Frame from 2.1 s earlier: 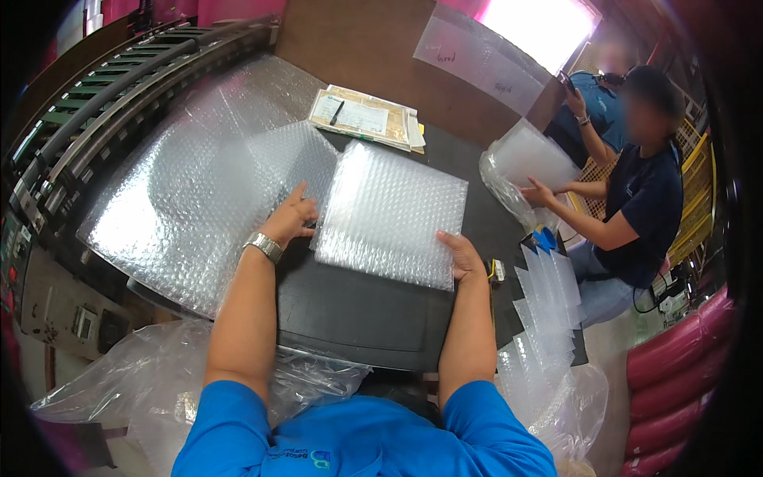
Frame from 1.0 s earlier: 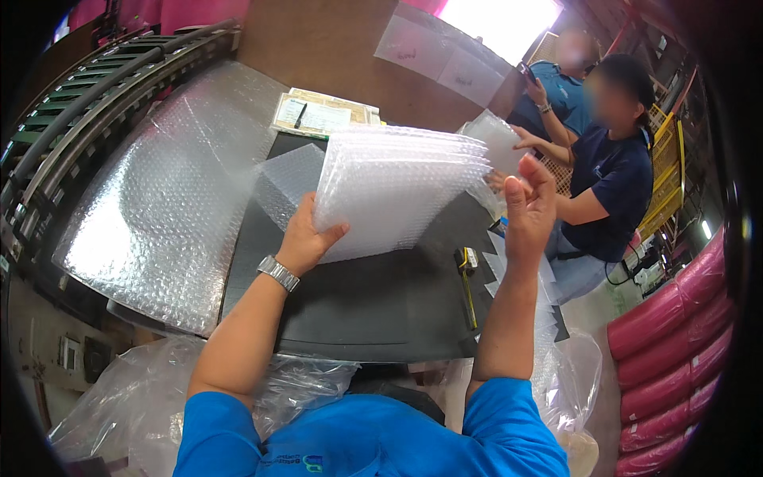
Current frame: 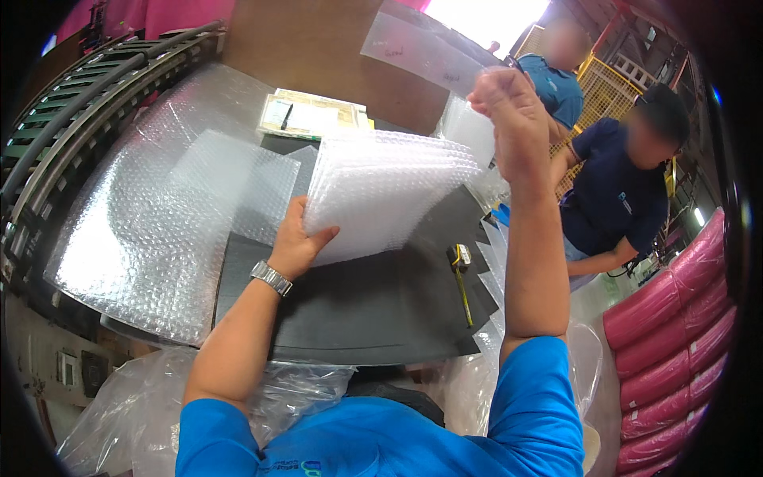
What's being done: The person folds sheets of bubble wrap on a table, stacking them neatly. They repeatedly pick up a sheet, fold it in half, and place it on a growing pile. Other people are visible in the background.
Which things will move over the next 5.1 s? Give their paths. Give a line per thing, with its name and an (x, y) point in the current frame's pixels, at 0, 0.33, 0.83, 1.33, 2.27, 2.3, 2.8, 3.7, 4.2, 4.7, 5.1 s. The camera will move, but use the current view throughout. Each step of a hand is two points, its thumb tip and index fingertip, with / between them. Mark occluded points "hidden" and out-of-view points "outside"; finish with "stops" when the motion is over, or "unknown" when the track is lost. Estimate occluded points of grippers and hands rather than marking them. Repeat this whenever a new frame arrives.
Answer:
stack of bubble wrap sheets: (379, 193) (374, 192) (364, 171) (371, 177) (503, 276) (522, 286) (535, 410) hidden hidden hidden hidden
single bubble wrap sheet: hidden hidden hidden hidden (347, 198) (346, 201) (325, 187) (136, 440) hidden hidden hidden
stack of bubble wrap sheets: (256, 188) (256, 188) (256, 188) (256, 188) (256, 188) (256, 188) (256, 188) (256, 188) (256, 188) (256, 188) (356, 203)
left hand: (338, 229)/(316, 203) (335, 229)/(315, 203) (324, 219)/(299, 196) (329, 225)/(306, 201) (283, 204)/(307, 210) (282, 202)/(304, 208) (272, 194)/(291, 198) outside/(141, 473) (167, 472)/(175, 475) (101, 444)/(81, 457) (178, 239)/(168, 207)
right hand: (482, 82)/(472, 79) (441, 131)/(436, 122) (490, 139)/(483, 151) (475, 162)/(478, 148) (554, 311)/(547, 296) (581, 320)/(573, 307) (545, 433)/(546, 440) (367, 292)/(357, 279) (370, 288)/(360, 273) (368, 191)/(391, 178) (373, 207)/(383, 183)

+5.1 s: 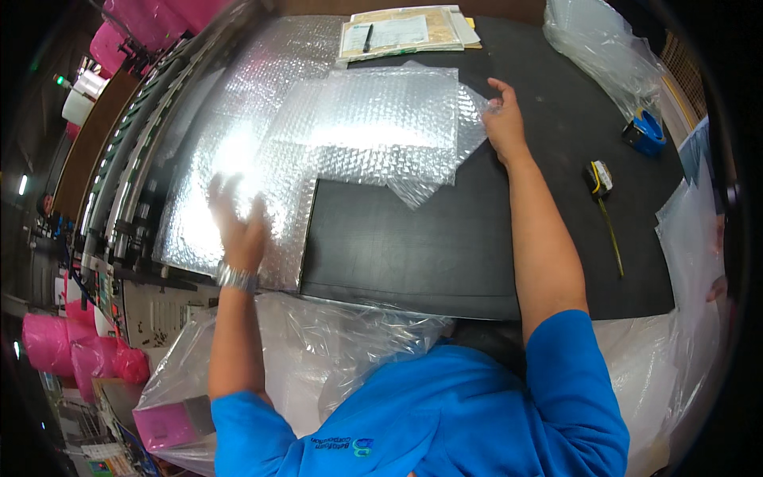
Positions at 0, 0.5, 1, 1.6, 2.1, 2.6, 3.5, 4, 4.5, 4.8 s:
stack of bubble wrap sheets: (387, 129) (433, 145) (418, 148) (422, 159) (387, 87) (420, 136) (448, 101) (418, 108) (447, 101) (443, 97)
left hand: (256, 199)/(237, 175) (397, 149)/(372, 128) (323, 133)/(321, 125) (353, 132)/(339, 119) (365, 174)/(271, 108) (416, 179)/(370, 101) (409, 158)/(392, 129) (414, 161)/(398, 131) (417, 160)/(399, 132) (410, 154)/(393, 125)
right hand: (483, 117)/(489, 86) (519, 85)/(467, 87) (474, 107)/(491, 88) (468, 128)/(482, 92) (471, 88)/outside (477, 118)/(363, 51) (410, 7)/outside (308, 38)/(343, 30) (316, 14)/(350, 14) outside

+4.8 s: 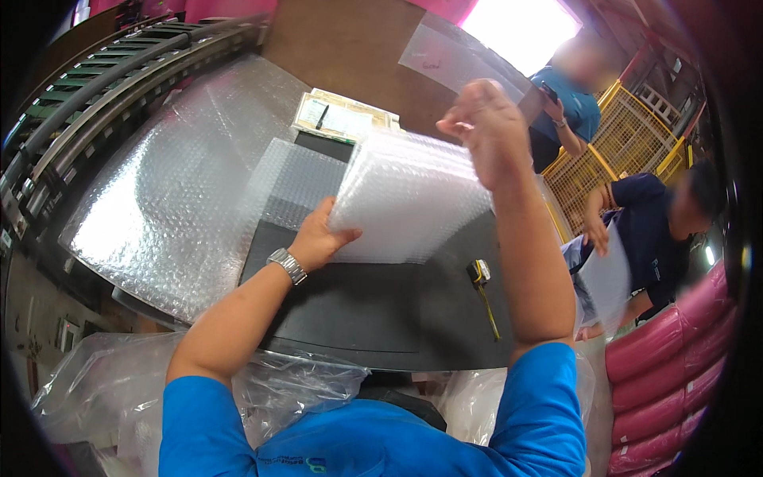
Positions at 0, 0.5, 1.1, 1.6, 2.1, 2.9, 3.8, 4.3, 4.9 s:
stack of bubble wrap sheets: (408, 197) (386, 174) (368, 147) (358, 143) (374, 158) (432, 268) (591, 329) (527, 416) (521, 443)
single bubble wrap sheet: hidden hidden hidden hidden hidden hidden (363, 200) (349, 201) (327, 187)
left hand: (359, 231)/(347, 204) (348, 212)/(330, 191) (326, 203)/(309, 182) (325, 197)/(302, 179) (334, 204)/(315, 175) (334, 223)/(357, 227) (299, 195)/(316, 192) (295, 192)/(315, 201) (284, 180)/(299, 188)
right hand: (470, 87)/(459, 97) (439, 262)/(446, 256) (429, 278)/(429, 271) (416, 291)/(415, 285) (454, 202)/(466, 181) (484, 315)/(481, 295) (567, 371)/(567, 365) (523, 446)/(520, 445) (524, 474)/(539, 471)

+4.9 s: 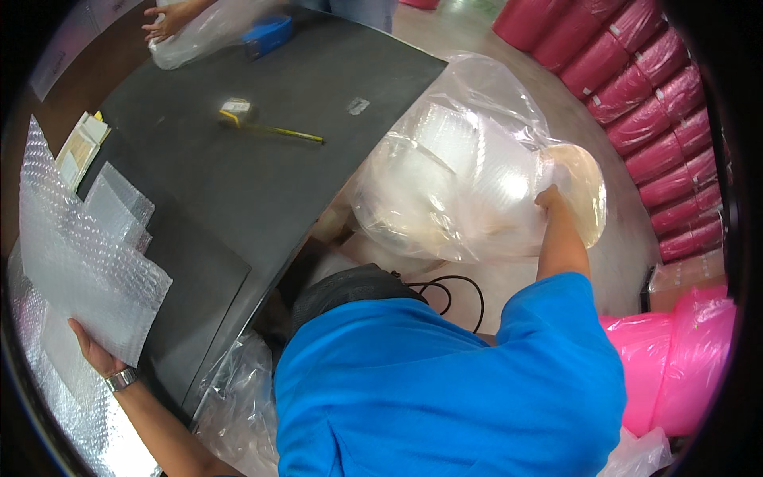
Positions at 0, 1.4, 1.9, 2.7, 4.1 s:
stack of bubble wrap sheets: (116, 209) (116, 209) (116, 209) (87, 273) (126, 254)
left hand: (71, 318)/(83, 293) (295, 465)/(311, 471) (292, 418)/(292, 422) (78, 352)/(59, 354) (67, 329)/(63, 326)
right hand: (534, 199)/(546, 185) (148, 189)/(152, 158) (128, 219)/(129, 182) (124, 208)/(129, 179) (132, 194)/(143, 165)

